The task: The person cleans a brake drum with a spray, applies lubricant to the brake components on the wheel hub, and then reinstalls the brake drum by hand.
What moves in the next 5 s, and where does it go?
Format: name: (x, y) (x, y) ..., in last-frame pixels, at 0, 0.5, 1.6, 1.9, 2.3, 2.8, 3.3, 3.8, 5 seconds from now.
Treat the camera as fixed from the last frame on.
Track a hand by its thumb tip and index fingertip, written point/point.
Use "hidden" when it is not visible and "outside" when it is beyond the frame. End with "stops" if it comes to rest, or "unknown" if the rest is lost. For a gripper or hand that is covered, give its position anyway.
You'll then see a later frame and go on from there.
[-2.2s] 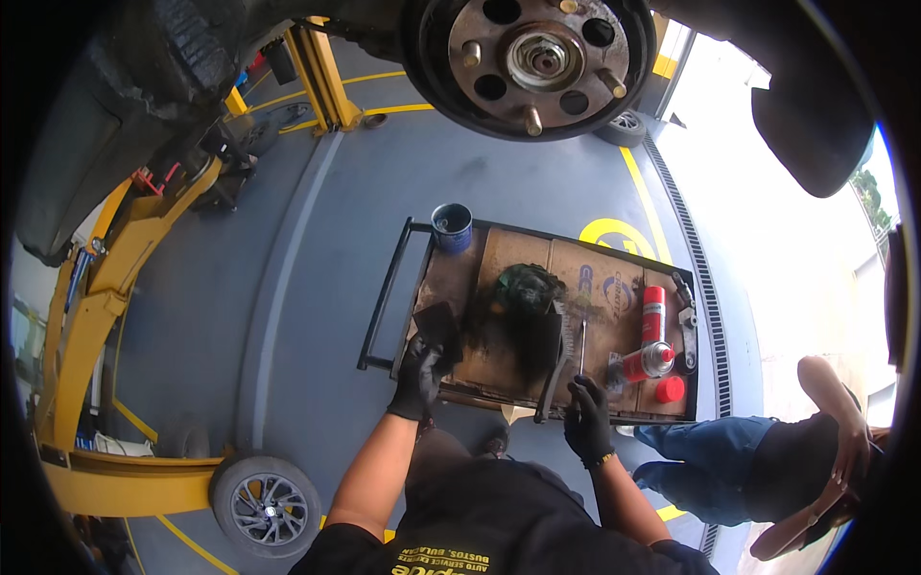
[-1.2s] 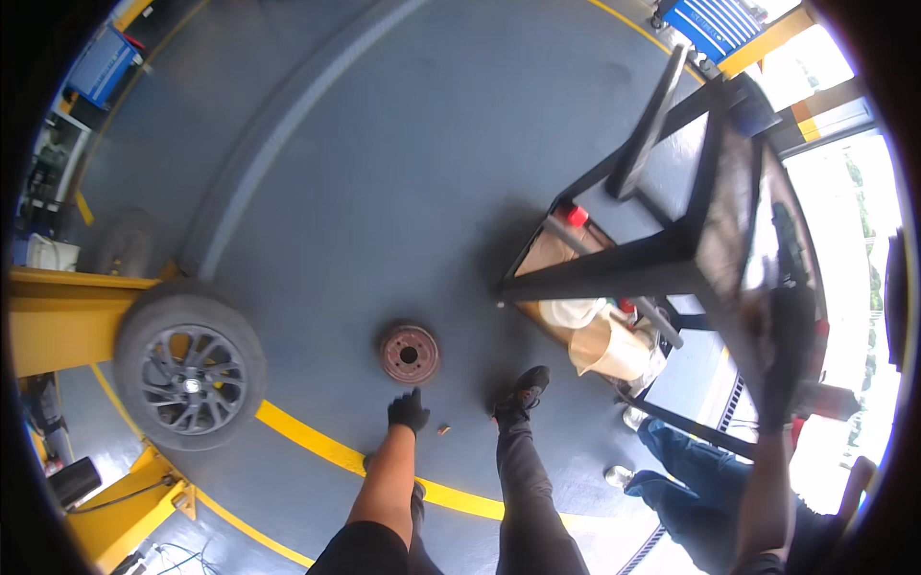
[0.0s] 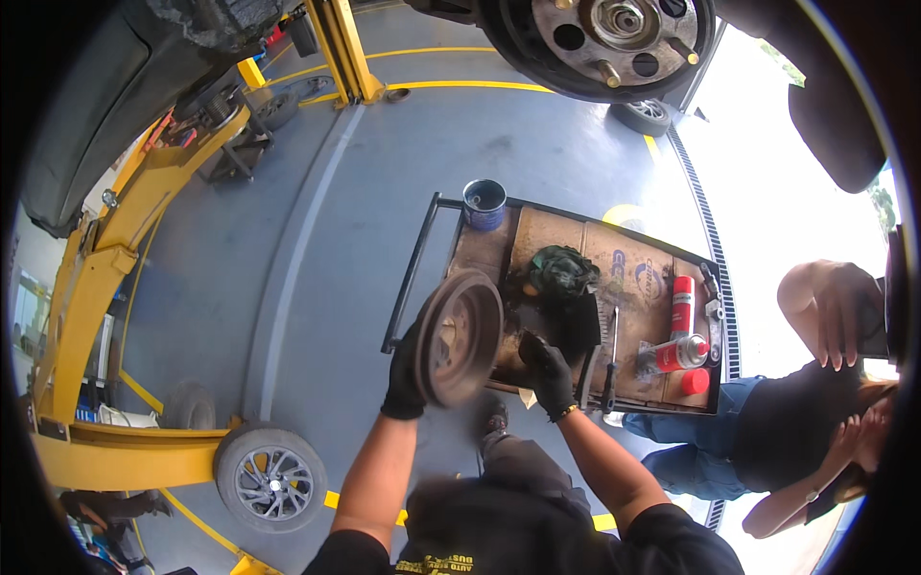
rusty brake drum: (459, 338) (468, 304) (471, 303) (475, 304) (487, 301) (495, 298) (493, 302) (501, 301) (478, 303)
dark piece of sandpaper: (528, 344) (537, 357) (448, 327) (441, 335) hidden hidden hidden hidden hidden
left hand: (421, 323)/(447, 306) (447, 280)/(463, 274) (461, 305)/(463, 264) (474, 308)/(475, 262) (478, 316)/(482, 267) (493, 301)/(488, 267) (493, 291)/(490, 264) (509, 318)/(506, 277) (465, 306)/(474, 275)
right hand: (531, 358)/(529, 341) (541, 371)/(538, 352) (421, 370)/(437, 326) (417, 372)/(429, 328) (447, 365)/(456, 320) (449, 355)/(448, 327) (472, 344)/(469, 298) (441, 366)/(442, 331) (458, 341)/(455, 322)

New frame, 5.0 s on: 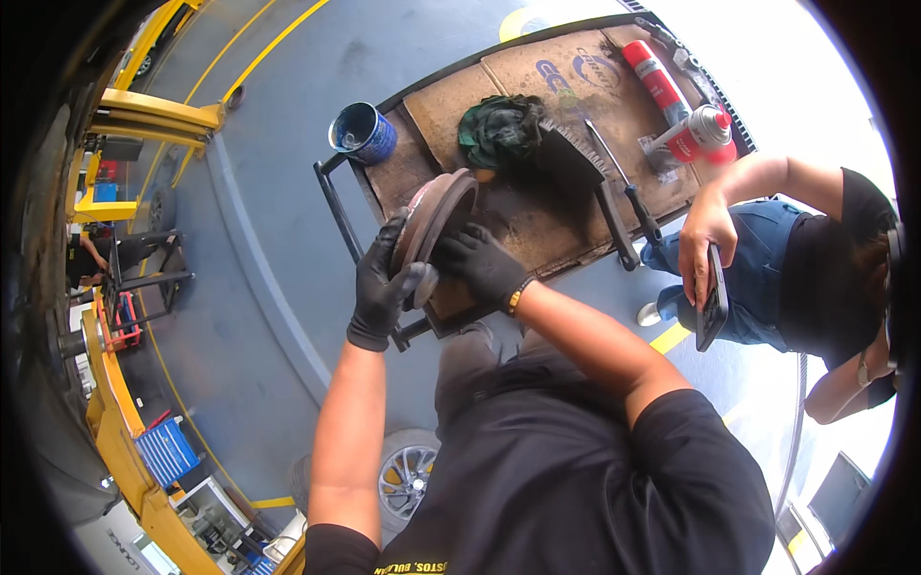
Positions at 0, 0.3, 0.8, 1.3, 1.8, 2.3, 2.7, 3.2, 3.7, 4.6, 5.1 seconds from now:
rusty brake drum: (435, 231) (435, 229) (427, 228) (428, 226) (429, 234) (418, 213) (420, 213) (410, 215) (423, 204) (407, 216) (411, 245)
dark piece of sandpaper: hidden hidden (408, 277) (405, 285) (406, 294) (425, 257) (398, 279) hidden hidden (387, 268) (404, 251)
left hand: (418, 262)/(403, 214) (417, 254)/(406, 203) (393, 258)/(393, 209) (397, 250)/(392, 204) (423, 233)/(399, 191) (395, 215)/(380, 199) (384, 228)/(380, 206) (362, 229)/(365, 209) (384, 218)/(381, 191) (353, 227)/(366, 205) (391, 187)/(406, 182)
right hand: (448, 279)/(430, 264) (456, 275)/(425, 260) (424, 294)/(413, 288) (420, 305)/(402, 290) (428, 329)/(396, 289) (441, 290)/(413, 264) (407, 309)/(384, 285) (401, 285)/(381, 276) (417, 277)/(400, 258) (398, 298)/(373, 269) (410, 230)/(396, 240)

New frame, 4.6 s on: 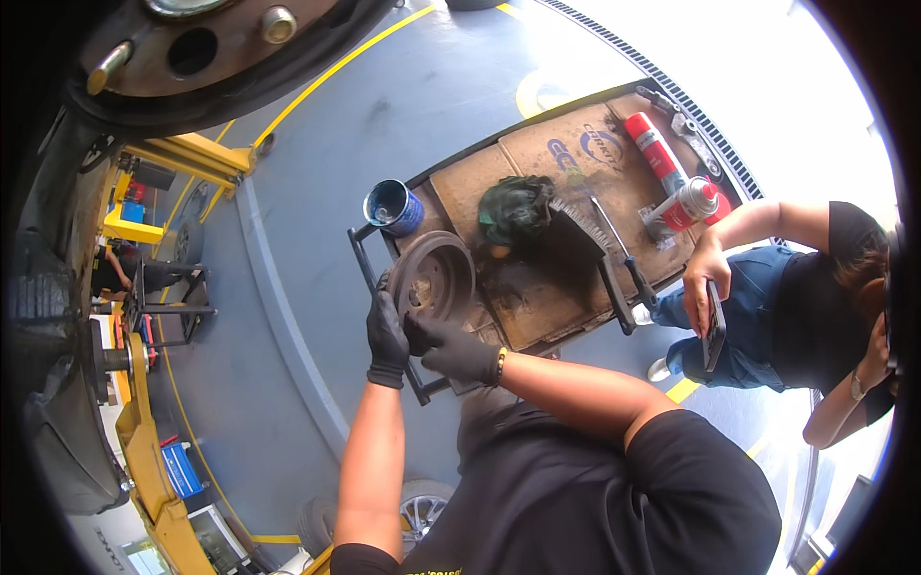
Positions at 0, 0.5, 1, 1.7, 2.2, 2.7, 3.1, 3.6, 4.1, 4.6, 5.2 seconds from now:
rusty brake drum: (430, 286) (434, 313) (433, 273) (434, 277) (443, 276) (445, 274) (456, 273) (436, 272) (457, 244) (461, 248) (478, 255)
dark piece of sandpaper: (413, 332) (428, 317) (445, 300) (455, 296) (449, 325) (451, 313) (453, 303) (455, 289) (541, 344) (559, 339) (558, 328)
left hand: (383, 294)/(394, 274) (418, 263)/(430, 256) (427, 294)/(394, 256) (412, 301)/(396, 261) (427, 300)/(411, 259) (441, 310)/(416, 266) (449, 312)/(430, 267) (420, 298)/(401, 257) (481, 291)/(476, 241) (478, 294)/(485, 246) (494, 300)/(505, 252)
right hand: (422, 358)/(400, 332) (434, 302)/(422, 309) (442, 324)/(437, 325) (467, 306)/(451, 304) (469, 343)/(439, 331) (467, 276)/(461, 256) (459, 334)/(445, 320) (442, 285)/(430, 284) (544, 342)/(529, 331) (552, 337)/(540, 327) (556, 329)/(543, 316)

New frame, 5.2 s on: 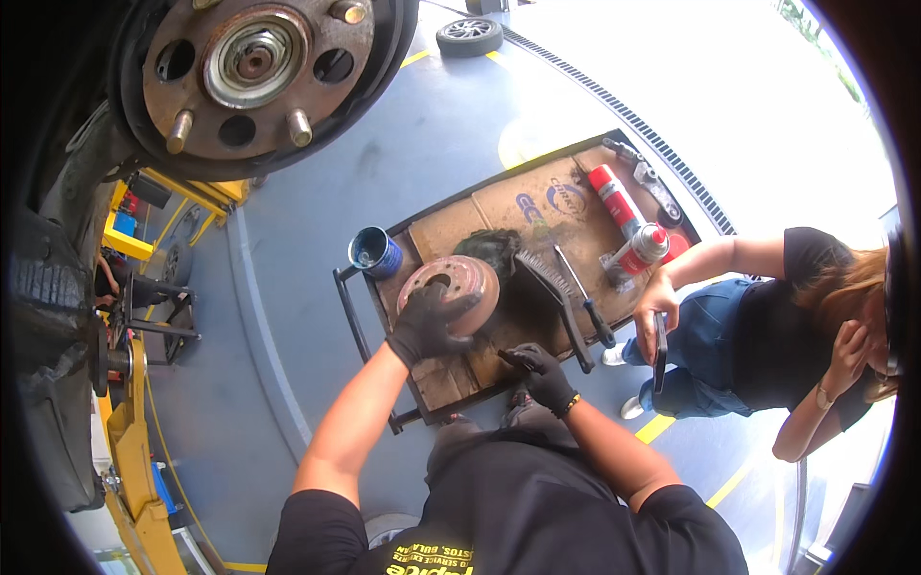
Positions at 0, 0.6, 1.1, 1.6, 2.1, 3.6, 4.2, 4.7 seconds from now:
rusty brake drum: (450, 298) (441, 297) (408, 343) (407, 319) (419, 310) (366, 320) (387, 320) (387, 318)
uncapped red and silver spray can: (636, 253) (636, 253) (636, 253) (636, 253) (636, 253) (474, 391) (493, 389) (488, 381)
left hand: (463, 338)/(474, 295) (442, 318)/(426, 271) (364, 355)/(371, 319) (403, 314)/(381, 291) (439, 323)/(403, 290) (352, 330)/(326, 304) (376, 329)/(355, 302) (374, 323)/(355, 299)
right hand: (521, 367)/(509, 354) (519, 353)/(522, 329) (522, 344)/(531, 322) (520, 352)/(537, 318) (529, 286)/(545, 258) (454, 378)/(452, 322) (456, 375)/(443, 330) (447, 373)/(443, 327)

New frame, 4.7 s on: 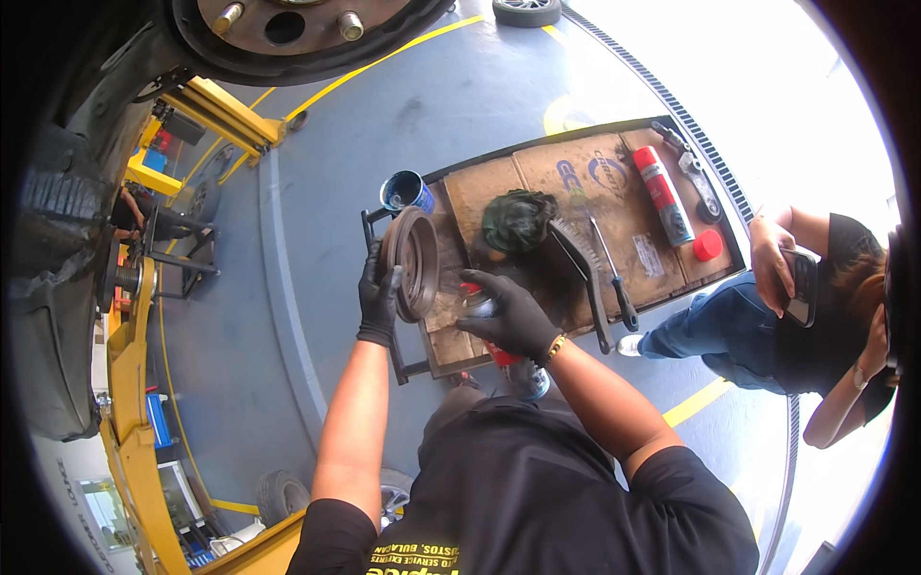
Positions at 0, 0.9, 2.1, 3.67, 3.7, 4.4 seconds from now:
rusty brake drum: (410, 263) (410, 266) (423, 277) (441, 243) (442, 243) (432, 252)
uncapped red and silver spray can: (504, 342) (505, 322) (541, 339) (518, 350) (516, 352) (518, 331)
left hand: (396, 266)/(381, 241) (390, 251)/(376, 238) (389, 279)/(392, 246) (427, 241)/(424, 203) (427, 240)/(425, 203) (409, 229)/(416, 213)
right hand: (464, 326)/(467, 278) (476, 333)/(476, 291) (515, 349)/(512, 295) (483, 371)/(484, 321) (478, 372)/(478, 325) (492, 340)/(500, 295)

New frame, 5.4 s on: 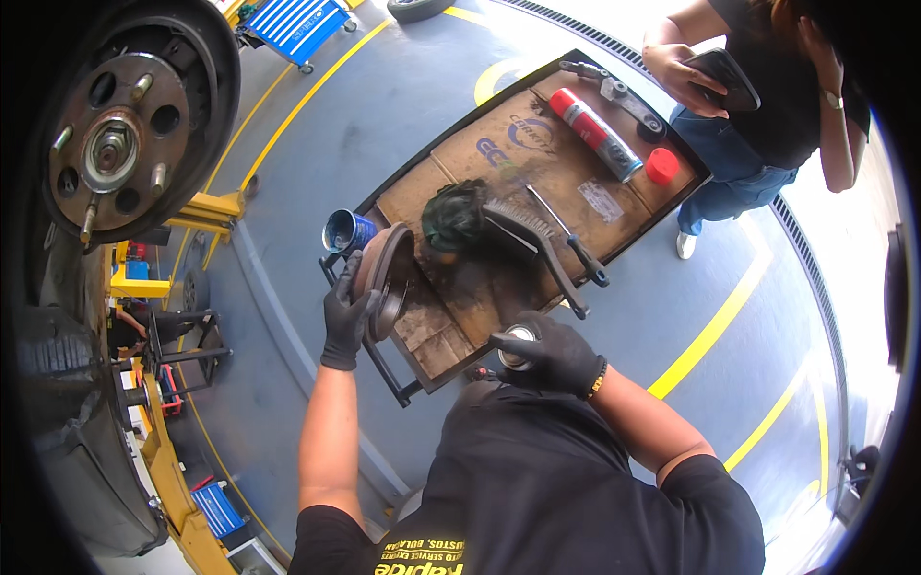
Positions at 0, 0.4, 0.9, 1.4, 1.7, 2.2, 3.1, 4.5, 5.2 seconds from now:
rusty brake drum: (384, 279) (395, 275) (394, 275) (402, 272) (402, 262) (401, 275) (386, 282) (375, 304) (375, 304)
dark piece of sandpaper: (511, 293) (511, 293) (511, 293) (511, 293) (511, 293) (511, 293) (511, 293) (490, 299) (382, 312)
uncapped red and silver spray can: (525, 349) (531, 353) (528, 356) (523, 368) (524, 358) (501, 356) (523, 394) (600, 179) (542, 208)
left hand: (373, 290)/(357, 255) (389, 284)/(374, 247) (390, 278)/(375, 243) (411, 288)/(386, 252) (426, 294)/(391, 238) (426, 306)/(387, 249) (351, 275)/(370, 257) (508, 307)/(481, 297) (414, 293)/(412, 282)
right hand: (506, 372)/(493, 338) (509, 372)/(499, 341) (507, 373)/(497, 348) (507, 386)/(496, 354) (508, 379)/(500, 342) (488, 378)/(480, 337) (499, 402)/(516, 376) (576, 191)/(597, 142) (416, 310)/(383, 275)

